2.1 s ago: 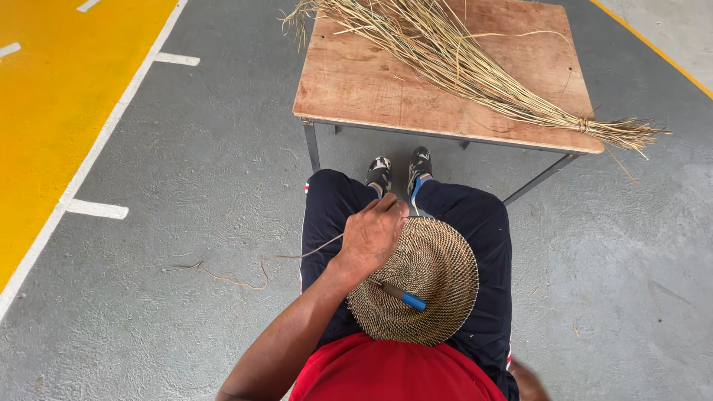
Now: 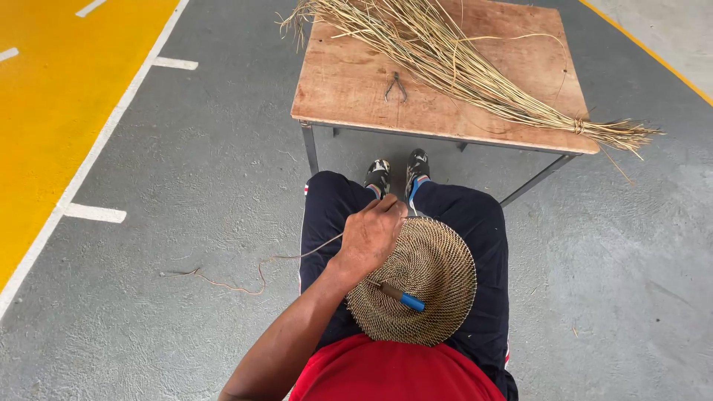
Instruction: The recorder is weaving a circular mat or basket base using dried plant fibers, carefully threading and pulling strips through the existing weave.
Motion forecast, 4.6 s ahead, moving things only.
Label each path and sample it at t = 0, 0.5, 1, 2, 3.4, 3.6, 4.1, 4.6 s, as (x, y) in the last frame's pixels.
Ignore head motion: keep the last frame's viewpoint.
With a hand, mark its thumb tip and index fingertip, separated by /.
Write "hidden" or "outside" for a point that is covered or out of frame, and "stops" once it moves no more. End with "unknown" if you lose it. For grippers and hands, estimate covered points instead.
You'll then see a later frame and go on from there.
blue-handled awl: (401, 296) (401, 296) (401, 296) (413, 283) (441, 253) stops
wooden-handled knife: hidden (534, 313) (475, 219) hidden hidden (455, 195) (456, 152) (457, 110)
pale fiber strip: hidden hidden hidden hidden hidden hidden (454, 45) (448, 67)
left hand: (399, 216)/(395, 217) (401, 216)/(396, 216) (404, 218)/(398, 215) (403, 221)/(398, 219) (405, 218)/(399, 218) (405, 225)/(400, 217) (404, 223)/(402, 217) (408, 229)/(400, 218)

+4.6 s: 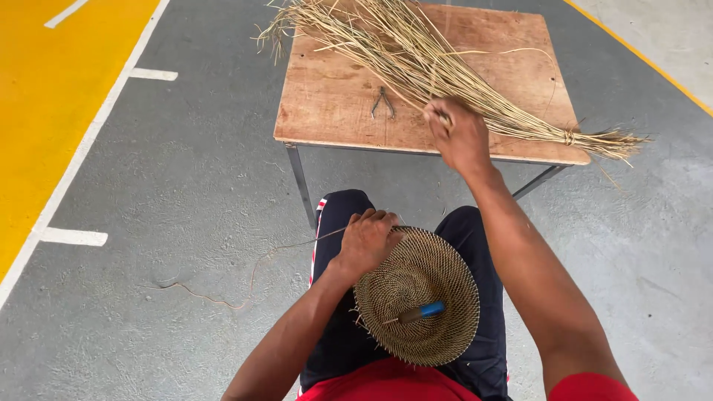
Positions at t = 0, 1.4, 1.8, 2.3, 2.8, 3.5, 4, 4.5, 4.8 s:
wooden-handled knife: (443, 118) (476, 146) (440, 236) (514, 216) (466, 222) (444, 231) (447, 230) (454, 230) (450, 236)
pale fiber strip: (433, 76) (234, 196) (345, 234) (316, 248) (439, 231) (339, 270) stops
left hand: (400, 237)/(392, 227) (287, 184)/(296, 189) (408, 230)/(403, 223) (413, 223)/(419, 228) (425, 243)/(430, 250) (431, 242)/(428, 232) (428, 240)/(423, 233) (422, 232)/(416, 223) (414, 223)/(411, 214)
right hand: (426, 112)/(428, 110) (480, 143)/(473, 131) (443, 230)/(433, 221) (495, 209)/(503, 206) (465, 227)/(456, 214) (446, 234)/(446, 220) (450, 235)/(448, 223) (460, 239)/(452, 222) (457, 245)/(448, 226)

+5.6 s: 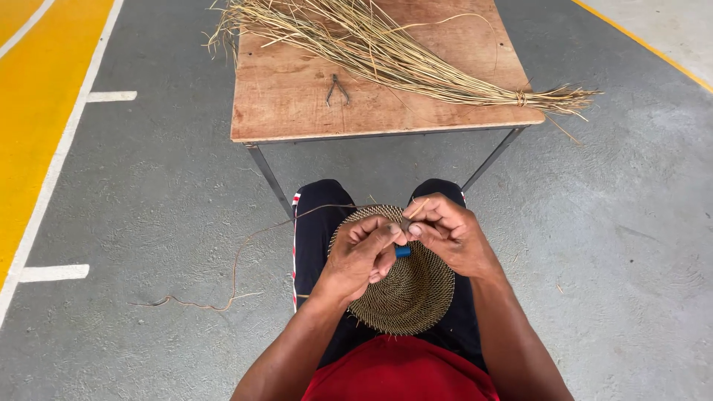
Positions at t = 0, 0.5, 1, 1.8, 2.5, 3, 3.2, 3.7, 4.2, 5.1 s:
wooden-handled knife: (408, 226) (412, 225) (431, 218) (420, 229) (425, 240) (431, 252) (469, 198) (341, 91) (378, 86) (378, 86)
pale fiber strip: (398, 228) (403, 228) (408, 226) (405, 236) (397, 229) (398, 238) (360, 224) (354, 230) (337, 201) (313, 158)
left hand: (390, 226)/(399, 242) (392, 230)/(399, 247) (389, 236)/(397, 250) (387, 241)/(396, 256) (388, 238)/(384, 253) (382, 250)/(389, 263) (340, 241)/(347, 252) (350, 243)/(353, 253) (339, 210)/(338, 214) (360, 209)/(364, 201)
right hand: (412, 228)/(409, 214) (417, 227)/(414, 212) (436, 218)/(435, 207) (424, 236)/(420, 221) (416, 226)/(407, 220) (425, 229)/(416, 227) (464, 161)/(466, 154) (344, 98)/(342, 82) (359, 183)/(351, 175) (398, 214)/(396, 211)

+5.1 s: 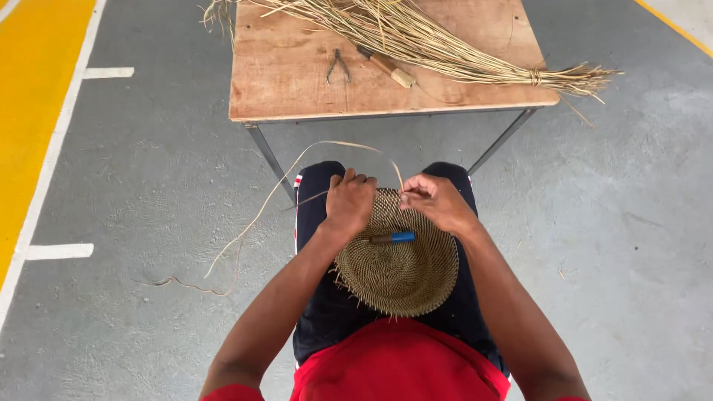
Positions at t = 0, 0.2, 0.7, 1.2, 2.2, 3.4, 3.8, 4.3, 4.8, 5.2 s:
pale fiber strip: (317, 144) (349, 82) (405, 90) (410, 98) (407, 114) (373, 155) (385, 162) (388, 227) (418, 245) (438, 229)
left hand: (365, 196)/(369, 188) (375, 193)/(371, 188) (379, 208)/(375, 200) (383, 214)/(380, 207) (384, 215)/(385, 205) (385, 211)/(383, 200) (383, 201)/(379, 197) (381, 203)/(377, 199) (385, 206)/(385, 196) (385, 205)/(386, 195)
right hand: (404, 201)/(401, 198) (403, 189)/(401, 188) (399, 187)/(397, 186) (404, 194)/(402, 193) (402, 195)/(399, 200) (401, 202)/(404, 200) (395, 206)/(400, 200) (393, 316)/(385, 315) (418, 188)/(413, 172) (403, 183)/(402, 182)

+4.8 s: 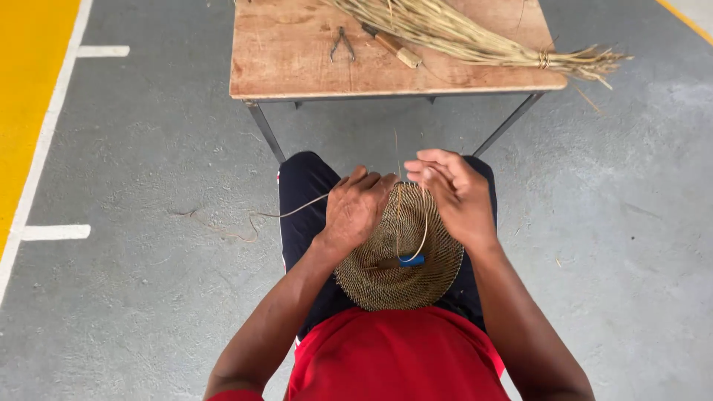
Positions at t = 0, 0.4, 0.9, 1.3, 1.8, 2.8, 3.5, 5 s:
pale fiber strip: (424, 228) (444, 213) (437, 201) (428, 198) (413, 206) (419, 189) (502, 124) (374, 227)
right hand: (426, 170)/(421, 154) (410, 165)/(409, 164) (404, 174)/(403, 170) (400, 176)/(400, 176) (393, 246)/(383, 248) (379, 245)/(372, 246) (382, 239)/(389, 210) (365, 333)/(349, 329)

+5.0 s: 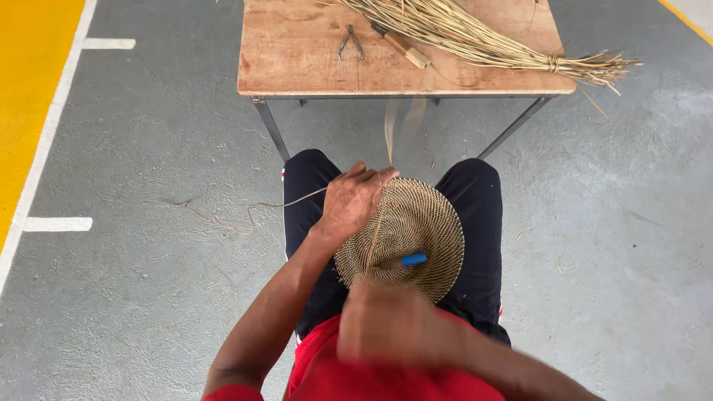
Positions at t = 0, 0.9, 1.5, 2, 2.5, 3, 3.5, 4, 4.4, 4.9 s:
pale fiber strip: (377, 228) (415, 197) (407, 194) (426, 137) (412, 141) (447, 182) (420, 165) (434, 190) (381, 183) (423, 167)
right hand: (365, 335)/(349, 331) (396, 165)/(398, 161) (392, 177)/(393, 178) (386, 205)/(387, 196) (386, 267)/(378, 239) (394, 157)/(394, 157) (431, 177)/(426, 167) (404, 249)/(396, 241) (389, 248)/(380, 245) (383, 262)/(380, 249)

